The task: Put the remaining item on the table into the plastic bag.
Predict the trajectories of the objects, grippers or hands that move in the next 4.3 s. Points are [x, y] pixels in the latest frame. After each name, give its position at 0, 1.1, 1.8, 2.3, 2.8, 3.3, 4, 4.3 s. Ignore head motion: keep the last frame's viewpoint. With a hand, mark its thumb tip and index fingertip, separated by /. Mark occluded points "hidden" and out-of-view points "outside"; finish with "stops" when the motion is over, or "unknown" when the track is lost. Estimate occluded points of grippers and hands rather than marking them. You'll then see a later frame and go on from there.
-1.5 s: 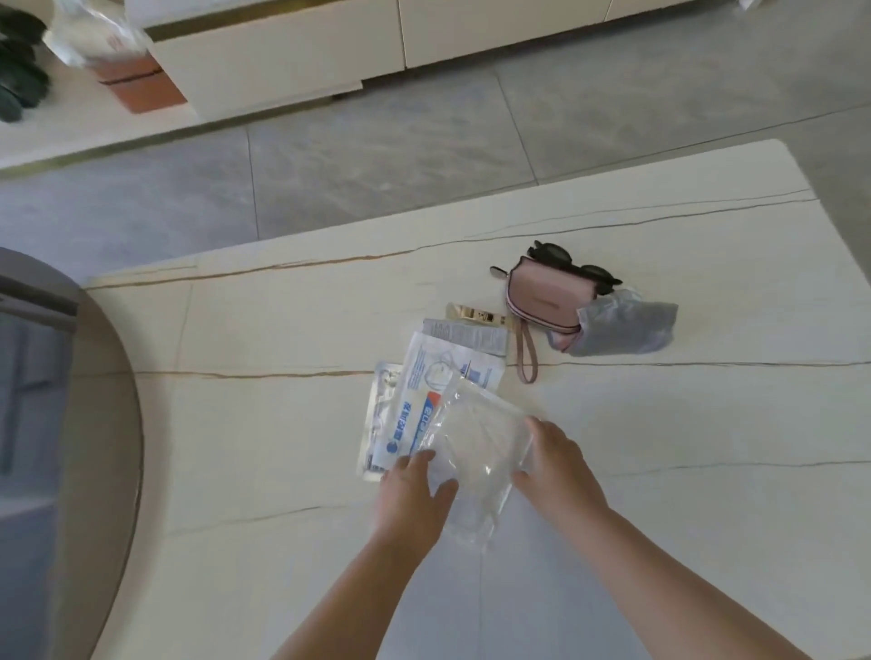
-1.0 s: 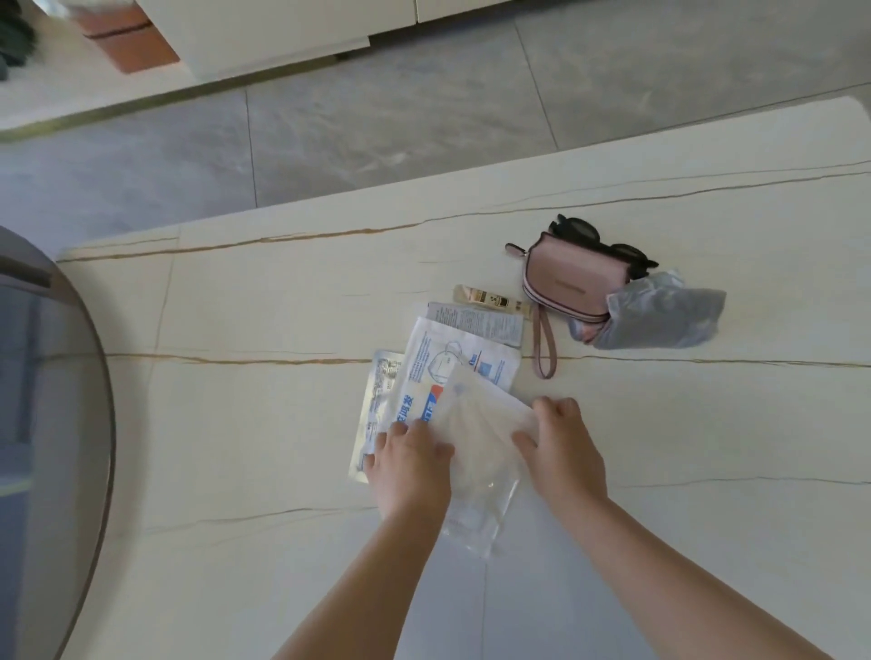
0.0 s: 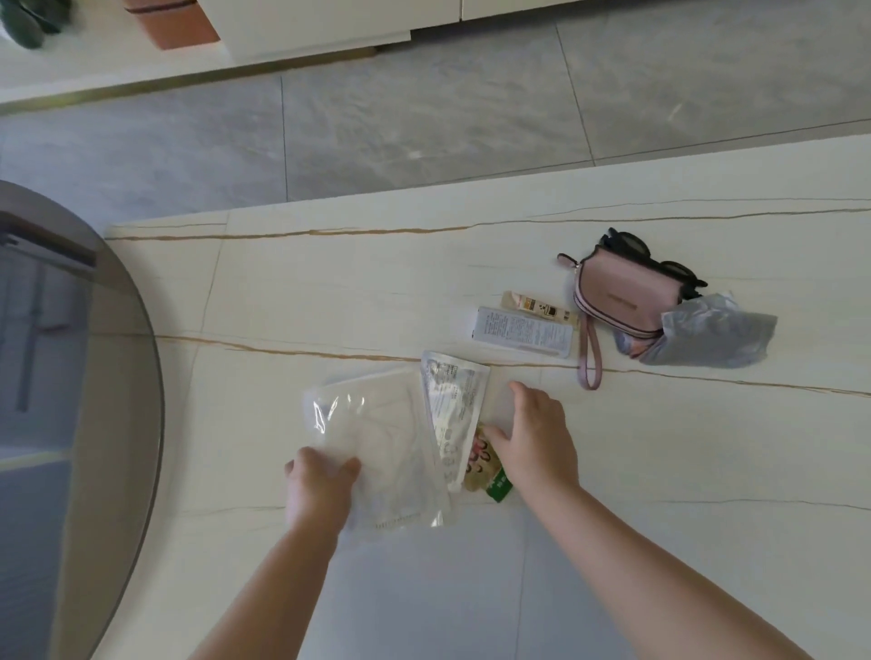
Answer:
clear and white mask packets: [378, 449] [392, 455] [431, 541] hidden hidden hidden hidden hidden
green snack pouch with silver sachet: [463, 429] [429, 413] [715, 599] hidden hidden hidden hidden hidden
left hand: [351, 460]/[330, 466] [345, 464]/[329, 460] [399, 535]/[364, 538] unknown
right hand: [486, 416]/[512, 377] [447, 401]/[465, 408] [645, 488]/[656, 500] unknown

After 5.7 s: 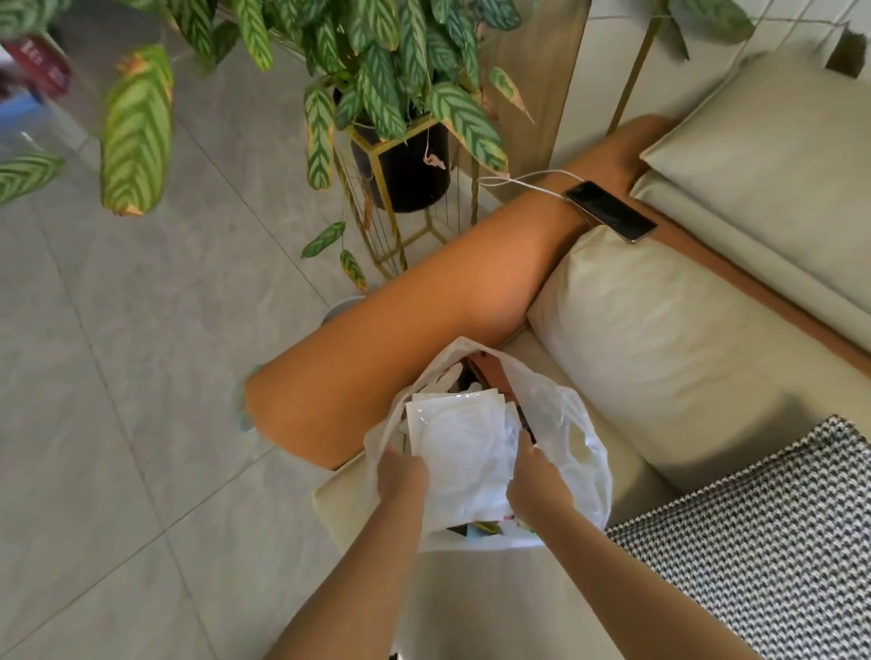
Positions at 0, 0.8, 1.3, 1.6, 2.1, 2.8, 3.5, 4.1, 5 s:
clear and white mask packets: [460, 456] [467, 434] stops
left hand: [407, 444]/[399, 436] [371, 629]/[378, 626] outside outside outside outside outside outside outside
right hand: [516, 471]/[525, 425] [422, 567]/[420, 545] outside outside outside outside outside outside outside

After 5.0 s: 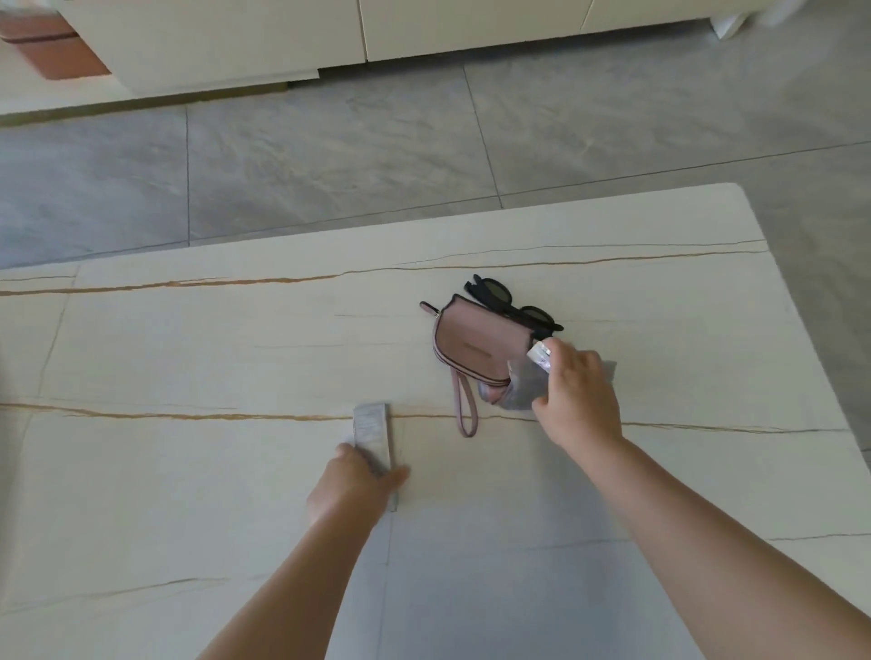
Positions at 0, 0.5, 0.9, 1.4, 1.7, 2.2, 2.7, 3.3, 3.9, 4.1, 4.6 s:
long silver-grey box: [374, 446] [412, 472] [591, 572] hidden hidden hidden hidden hidden hidden hidden hidden
pink bottle in grey wrapping: [531, 385] [553, 485] [731, 586] hidden hidden hidden hidden hidden hidden hidden hidden
left hand: [405, 461]/[359, 459] [432, 489]/[394, 490] [599, 592]/[540, 581] unknown
right hand: [551, 391]/[549, 344] [548, 476]/[572, 471] [726, 578]/[761, 554] unknown

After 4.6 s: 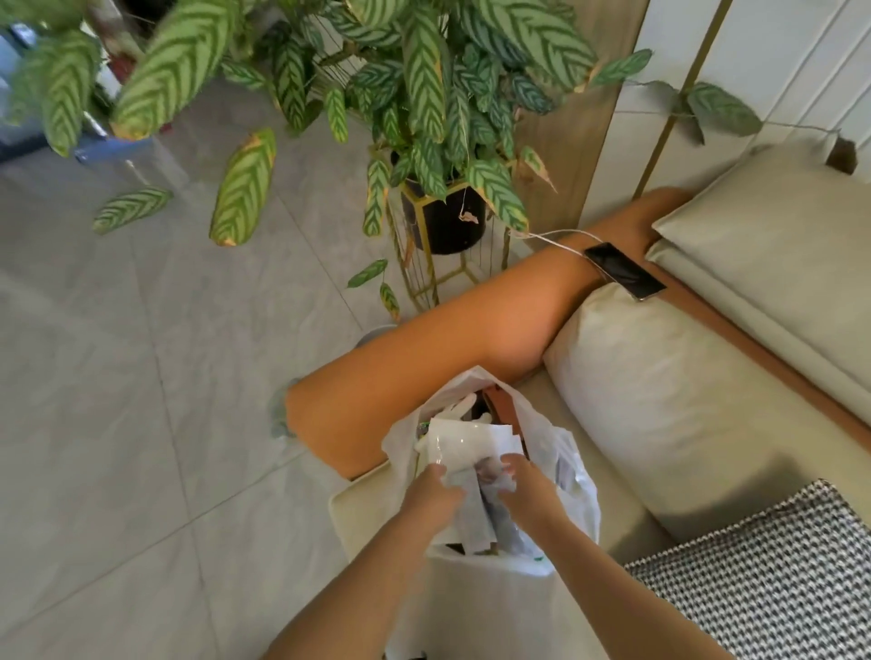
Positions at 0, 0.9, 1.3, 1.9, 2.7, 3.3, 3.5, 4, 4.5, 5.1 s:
left hand: [462, 486]/[448, 465] outside outside outside outside outside outside outside outside outside
right hand: [496, 478]/[496, 464] outside outside outside outside outside outside outside outside outside

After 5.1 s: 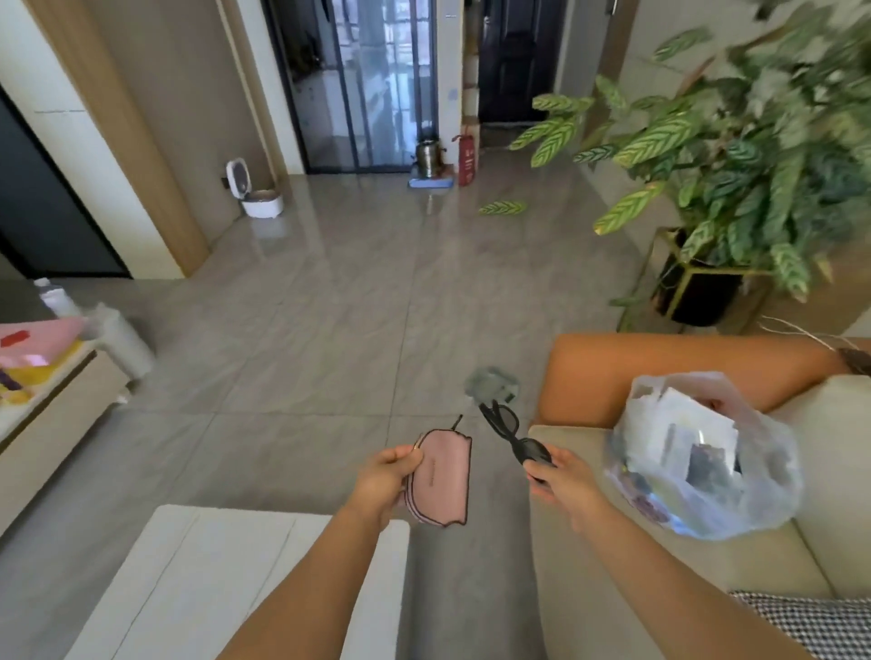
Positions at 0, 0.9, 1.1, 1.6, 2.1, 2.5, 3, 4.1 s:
pink wristlet purse: [441, 476] [697, 395] [724, 375] [743, 366] [725, 391] [718, 385] [721, 359] [721, 359]
black sunglasses: [514, 435] [763, 430] [779, 435] [755, 435] [741, 427] [721, 429] [735, 434] [735, 434]
white plastic bag: [704, 455] [704, 455] [704, 455] [704, 455] [704, 455] [704, 455] [705, 434] [742, 416]
left hand: [420, 455]/[421, 456] [682, 395]/[677, 391] [705, 378]/[706, 375] [712, 379]/[715, 383] [696, 397]/[695, 399] [680, 384]/[672, 384] [670, 390]/[668, 360] [695, 352]/[700, 360]
right hand: [524, 467]/[523, 453] [754, 463]/[757, 454] [764, 463]/[767, 456] [743, 449]/[750, 448] [737, 434]/[750, 437] [720, 438]/[728, 447] [755, 444]/[793, 441] [870, 426]/[857, 432]

